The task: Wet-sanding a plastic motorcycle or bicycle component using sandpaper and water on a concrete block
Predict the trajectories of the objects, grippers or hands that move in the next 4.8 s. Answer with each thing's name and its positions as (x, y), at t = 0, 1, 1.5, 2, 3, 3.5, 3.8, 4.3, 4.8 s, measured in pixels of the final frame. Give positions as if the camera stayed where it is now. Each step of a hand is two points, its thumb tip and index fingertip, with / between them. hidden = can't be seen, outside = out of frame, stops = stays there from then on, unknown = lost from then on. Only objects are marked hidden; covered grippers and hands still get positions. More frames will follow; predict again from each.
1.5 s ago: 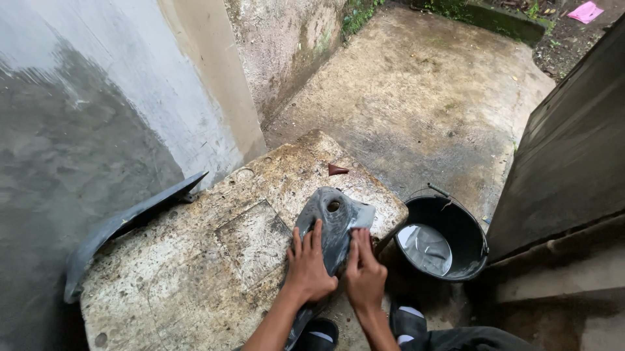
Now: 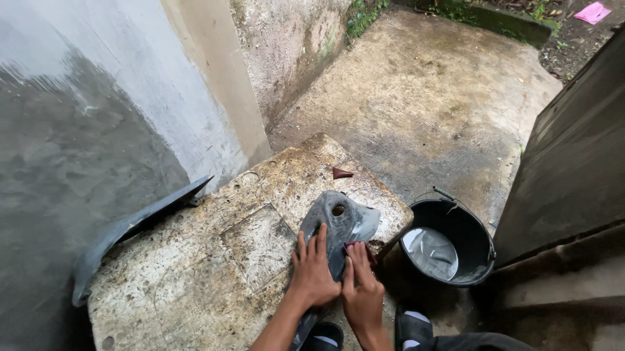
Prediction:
rolled red-brown sandpaper: (352, 248) (353, 246) (352, 247) (356, 240) (363, 227) (365, 225) (359, 244) (353, 252) (351, 254)
left hand: (347, 274)/(322, 224) (351, 268)/(321, 224) (341, 273)/(321, 222) (328, 281)/(320, 224) (332, 282)/(321, 224) (331, 282)/(320, 224) (331, 278)/(319, 223) (347, 274)/(320, 221) (346, 272)/(319, 223)
right hand: (347, 267)/(349, 248) (346, 265)/(345, 247) (348, 267)/(346, 247) (350, 256)/(347, 238) (358, 242)/(360, 224) (363, 238)/(365, 222) (350, 262)/(353, 245) (342, 274)/(344, 253) (344, 274)/(345, 257)

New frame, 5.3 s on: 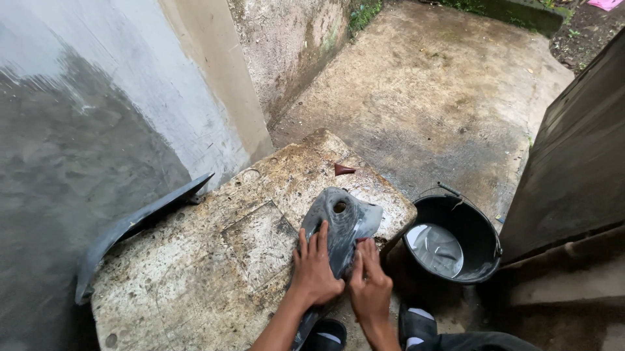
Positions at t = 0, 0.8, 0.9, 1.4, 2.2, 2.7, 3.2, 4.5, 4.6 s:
rolled red-brown sandpaper: (363, 242) (357, 252) (363, 244) (370, 237) (356, 250) (358, 249) (368, 241) (357, 251) (373, 231)
left hand: (333, 279)/(323, 221) (347, 272)/(325, 219) (334, 277)/(324, 219) (336, 277)/(324, 220) (345, 274)/(323, 220) (341, 273)/(324, 221) (335, 278)/(325, 220) stops
right hand: (357, 261)/(361, 244) (347, 273)/(349, 257) (355, 262)/(359, 247) (364, 251)/(370, 236) (348, 271)/(351, 254) (354, 269)/(356, 251) (361, 260)/(367, 242) (356, 268)/(357, 250) (370, 246)/(373, 230)

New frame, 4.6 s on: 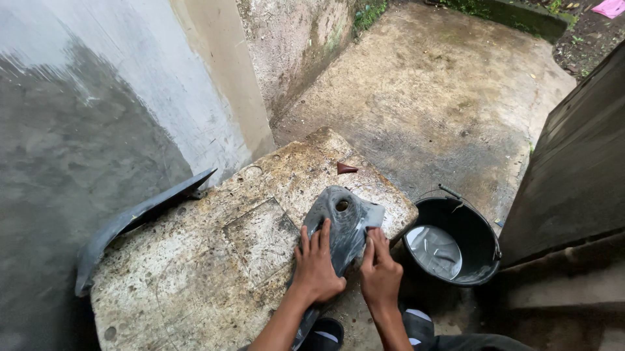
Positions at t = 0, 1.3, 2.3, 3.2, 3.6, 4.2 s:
rolled red-brown sandpaper: (373, 231) (365, 235) (376, 219) (371, 220) (364, 231) (375, 210)
right hand: (369, 246)/(373, 231) (360, 250)/(363, 234) (374, 232)/(374, 219) (370, 232)/(370, 217) (361, 247)/(361, 231) (375, 220)/(373, 210)

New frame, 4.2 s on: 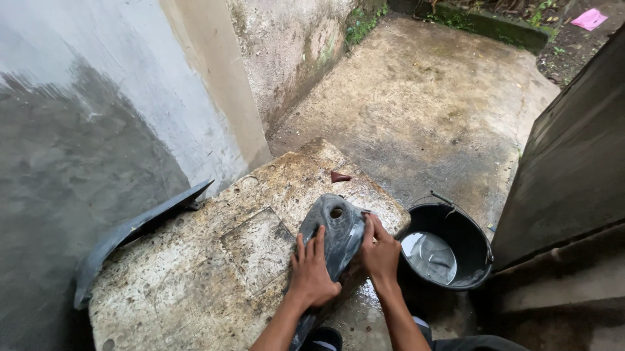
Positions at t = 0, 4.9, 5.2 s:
rolled red-brown sandpaper: (368, 215) (433, 226) (433, 221)
right hand: (368, 225)/(367, 215) (426, 231)/(431, 230) (431, 220)/(433, 231)

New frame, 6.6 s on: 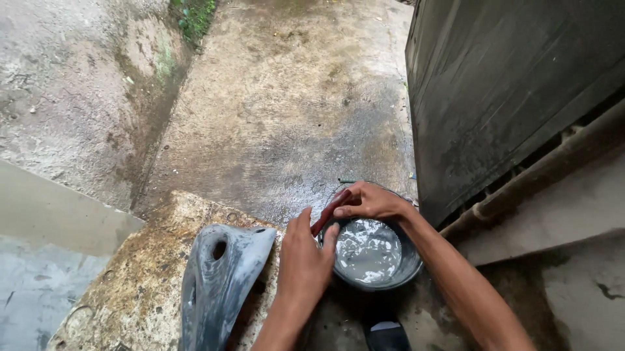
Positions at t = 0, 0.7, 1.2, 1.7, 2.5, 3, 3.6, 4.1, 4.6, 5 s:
grey plastic fairing with round hole: (221, 285) (221, 285) (221, 285) (145, 313) (144, 318) (185, 293) (225, 273) (230, 298) outside outside
rolled red-brown sandpaper: (330, 212) (233, 229) outside (94, 334) (102, 334) (149, 307) (168, 311) outside outside outside
left hand: (331, 231)/(312, 215) (238, 262)/(219, 245) outside outside/(93, 316) outside/(98, 318) (201, 347)/(148, 291) (205, 326)/(181, 300) (159, 349)/(167, 339) outside outside
right hand: (336, 214)/(327, 213) (351, 213)/(349, 221) (352, 236)/(348, 238) (192, 228)/(200, 247) (190, 243)/(194, 236) (215, 250)/(215, 238) (363, 237)/(358, 238) (369, 236)/(366, 241) (176, 315)/(193, 332) outside

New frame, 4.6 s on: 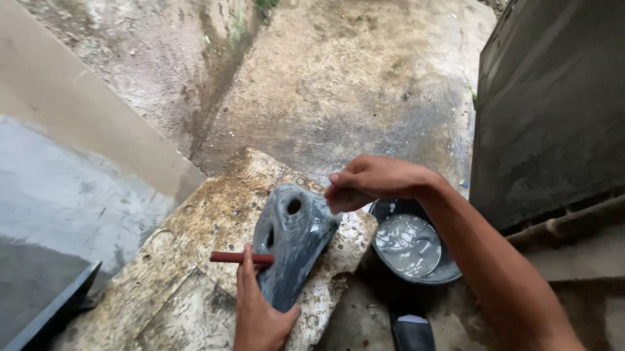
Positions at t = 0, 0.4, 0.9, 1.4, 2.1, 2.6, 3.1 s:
grey plastic fairing with round hole: (291, 244) (283, 248) (298, 245) (304, 255) (299, 248) (284, 260) (294, 254)
rolled red-brown sandpaper: (242, 257) (245, 260) (255, 260) (240, 288) (248, 262) (248, 264) (250, 267)
left hand: (295, 306)/(247, 244) (297, 299)/(247, 247) (305, 306)/(257, 247) (246, 278)/(251, 276) (301, 309)/(254, 248) (300, 312)/(249, 252) (300, 314)/(251, 254)
right hand: (334, 178)/(332, 201) (293, 245)/(286, 222) (329, 204)/(313, 198) (412, 229)/(405, 230) (371, 174)/(365, 193) (291, 260)/(284, 235) (334, 204)/(322, 204)

